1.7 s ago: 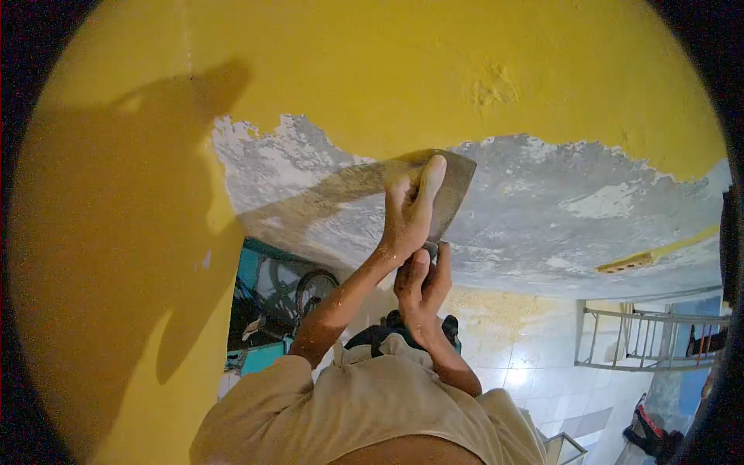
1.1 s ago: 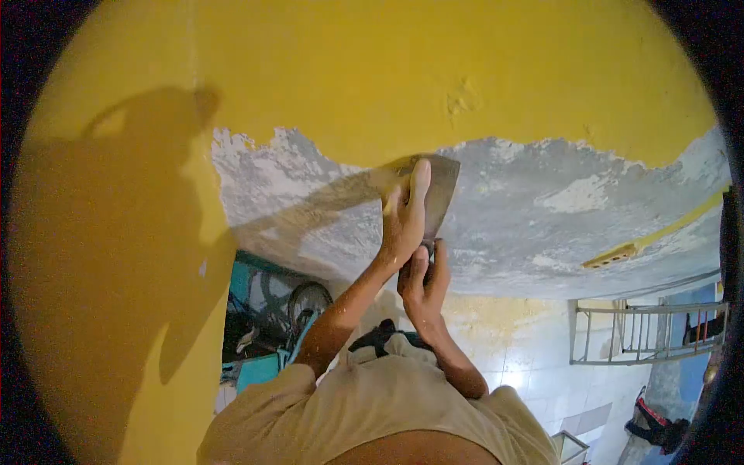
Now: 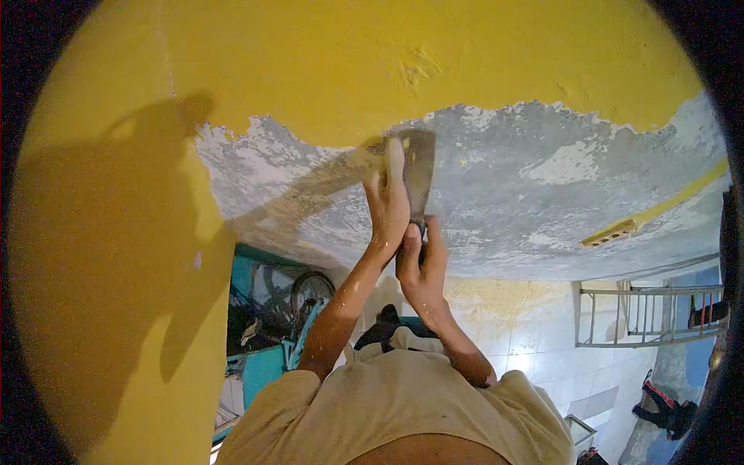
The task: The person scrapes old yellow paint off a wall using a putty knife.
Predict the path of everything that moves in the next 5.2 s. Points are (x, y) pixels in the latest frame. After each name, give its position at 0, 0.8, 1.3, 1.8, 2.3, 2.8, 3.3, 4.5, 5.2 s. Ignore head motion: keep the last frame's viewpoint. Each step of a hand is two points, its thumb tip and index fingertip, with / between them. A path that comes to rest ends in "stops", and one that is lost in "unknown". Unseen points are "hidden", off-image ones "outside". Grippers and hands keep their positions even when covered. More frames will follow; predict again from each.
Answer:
metal putty knife with black handle: (418, 198) (405, 177) (406, 201) (406, 208) (399, 209) (394, 200) (394, 194) (390, 189) (395, 201)
left hand: (391, 149)/(397, 178) (380, 125)/(417, 166) (385, 148)/(413, 180) (385, 150)/(412, 176) (377, 149)/(402, 166) (371, 147)/(395, 168) (368, 148)/(392, 165) (354, 141)/(384, 161) (362, 153)/(388, 178)
right hand: (412, 227)/(409, 221) (400, 217)/(401, 208) (397, 236)/(403, 221) (402, 235)/(401, 240) (393, 235)/(393, 238) (391, 230)/(390, 235) (391, 227)/(390, 229) (392, 227)/(398, 226) (398, 232)/(403, 239)

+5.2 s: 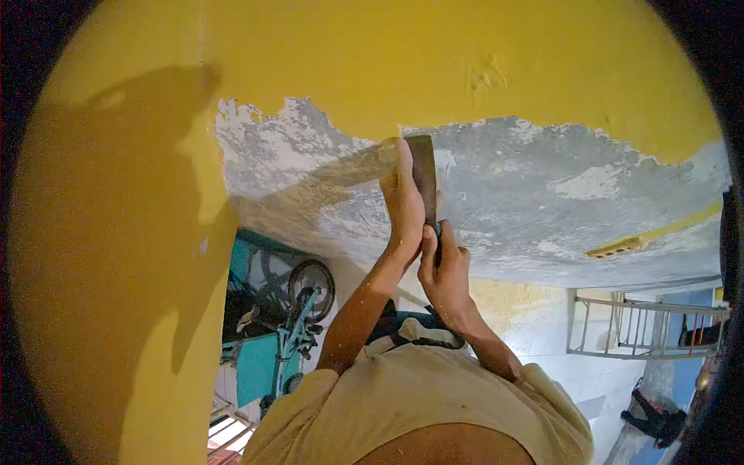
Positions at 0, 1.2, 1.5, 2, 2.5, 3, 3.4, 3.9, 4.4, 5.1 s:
metal putty knife with black handle: (429, 201) (427, 181) (431, 192) (435, 196) (435, 273) (518, 262) (521, 267) (455, 197) (412, 178) (431, 200)
left hand: (401, 149)/(423, 177) (384, 133)/(412, 164) (398, 143)/(415, 181) (393, 141)/(412, 165) (342, 272)/(339, 265) (425, 139)/(405, 108) (411, 262)/(405, 249) (411, 232)/(424, 227) (380, 136)/(410, 161) (399, 147)/(430, 165)
right hand: (430, 233)/(432, 240) (428, 224)/(435, 223) (426, 231)/(432, 230) (432, 227)/(434, 233) (449, 290)/(457, 291) (526, 273)/(529, 280) (527, 285)/(530, 289) (462, 240)/(466, 220) (420, 222)/(424, 199) (425, 241)/(428, 235)

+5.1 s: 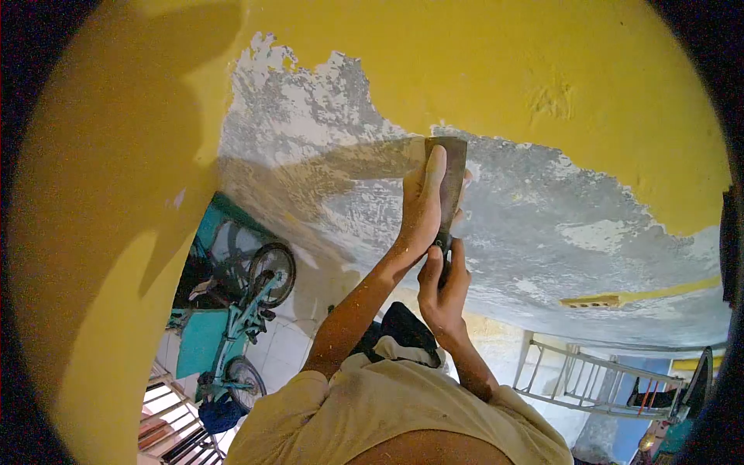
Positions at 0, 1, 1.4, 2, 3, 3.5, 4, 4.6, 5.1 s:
metal putty knife with black handle: (449, 209) (440, 195) (447, 212) (434, 212) (432, 222) (502, 320) (511, 349) (397, 237) (424, 209)
left hand: (436, 145)/(457, 174) (419, 122)/(442, 154) (425, 131)/(446, 171) (419, 153)/(437, 185) (415, 178)/(429, 202) (367, 289)/(364, 273) (356, 228)/(340, 224) (330, 294)/(330, 287) (431, 155)/(438, 185)
right hand: (430, 251)/(432, 246) (431, 243)/(436, 237) (431, 246)/(434, 245) (415, 247)/(422, 234) (423, 263)/(426, 257) (498, 337)/(491, 346) (508, 364)/(503, 371) (407, 280)/(414, 268) (407, 246)/(411, 239)

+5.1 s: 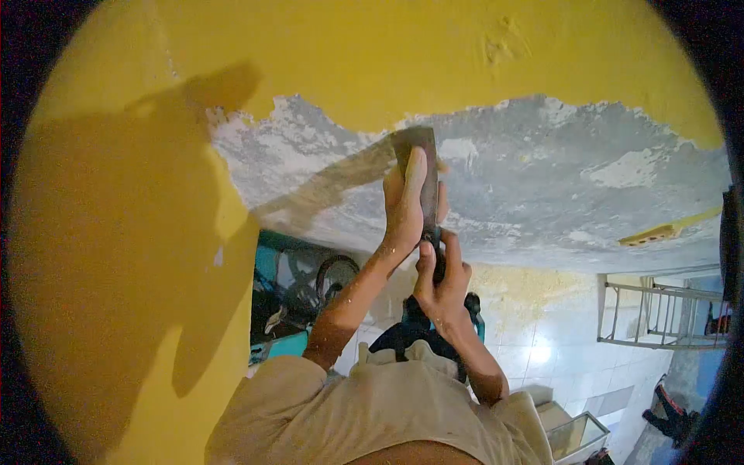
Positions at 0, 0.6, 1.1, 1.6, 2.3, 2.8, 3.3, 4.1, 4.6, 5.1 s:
metal putty knife with black handle: (429, 205) (420, 201) (409, 202) (406, 207) (402, 206) (390, 198) (378, 198) (356, 168) (360, 173) (373, 180)
left hand: (413, 151)/(436, 174) (392, 144)/(425, 165) (387, 143)/(416, 168) (384, 145)/(413, 169) (374, 143)/(406, 165) (356, 139)/(389, 153) (347, 138)/(378, 155) (323, 129)/(353, 144) (309, 124)/(352, 149) (318, 113)/(353, 142)
right hand: (425, 246)/(429, 237) (418, 245)/(426, 235) (406, 239)/(411, 233) (401, 243)/(406, 235) (397, 236)/(399, 234) (389, 233)/(392, 225) (382, 235)/(389, 239) (364, 217)/(365, 208) (372, 224)/(377, 222) (371, 220)/(379, 215)

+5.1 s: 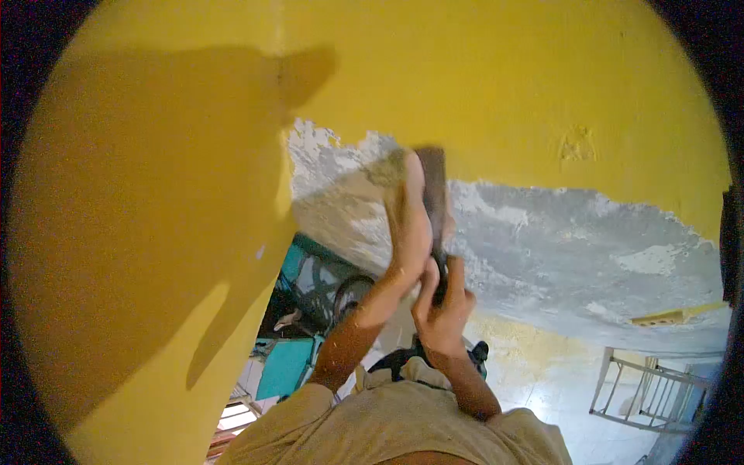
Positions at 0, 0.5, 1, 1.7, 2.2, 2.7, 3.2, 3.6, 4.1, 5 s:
metal putty knife with black handle: (437, 227) (432, 216) (439, 235) (450, 235) (441, 233) (449, 234) (465, 246) (471, 276) (461, 248) (452, 241)
left hand: (404, 155)/(427, 188) (393, 172)/(423, 204) (414, 195)/(442, 201) (426, 203)/(457, 210) (409, 195)/(435, 200) (408, 187)/(441, 208) (437, 214)/(464, 223) (467, 242)/(475, 259) (456, 197)/(464, 222) (435, 176)/(452, 208)
right hand: (427, 261)/(434, 259) (440, 261)/(444, 237) (448, 286)/(449, 248) (462, 290)/(461, 256) (454, 277)/(452, 243) (459, 278)/(456, 245) (476, 289)/(480, 258) (457, 310)/(456, 306) (447, 276)/(454, 265) (436, 270)/(443, 260)

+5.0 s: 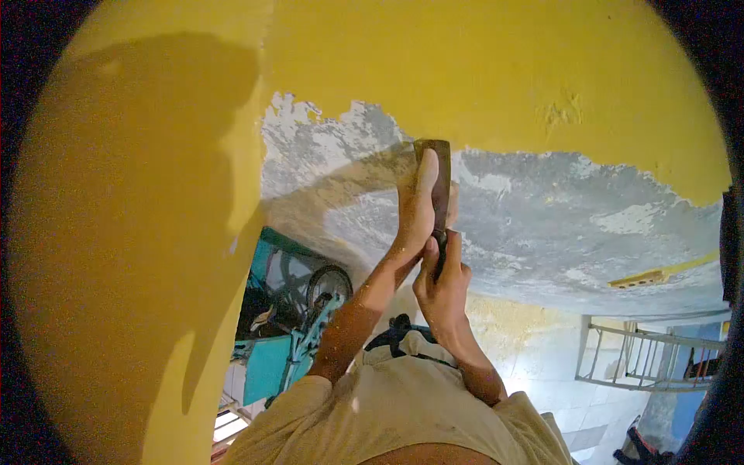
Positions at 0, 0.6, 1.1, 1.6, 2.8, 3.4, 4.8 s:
metal putty knife with black handle: (441, 210) (414, 192) (434, 205) (447, 205) (458, 207) (460, 205) (451, 197)
left hand: (421, 146)/(438, 178) (379, 169)/(403, 179) (398, 165)/(430, 177) (405, 161)/(436, 168) (422, 170)/(453, 177) (417, 166)/(449, 172) (400, 147)/(415, 146)
right hand: (426, 242)/(432, 231) (443, 233)/(447, 221) (445, 239)/(442, 232) (459, 236)/(453, 233) (475, 241)/(472, 236) (473, 241)/(475, 232) (464, 232)/(463, 224)

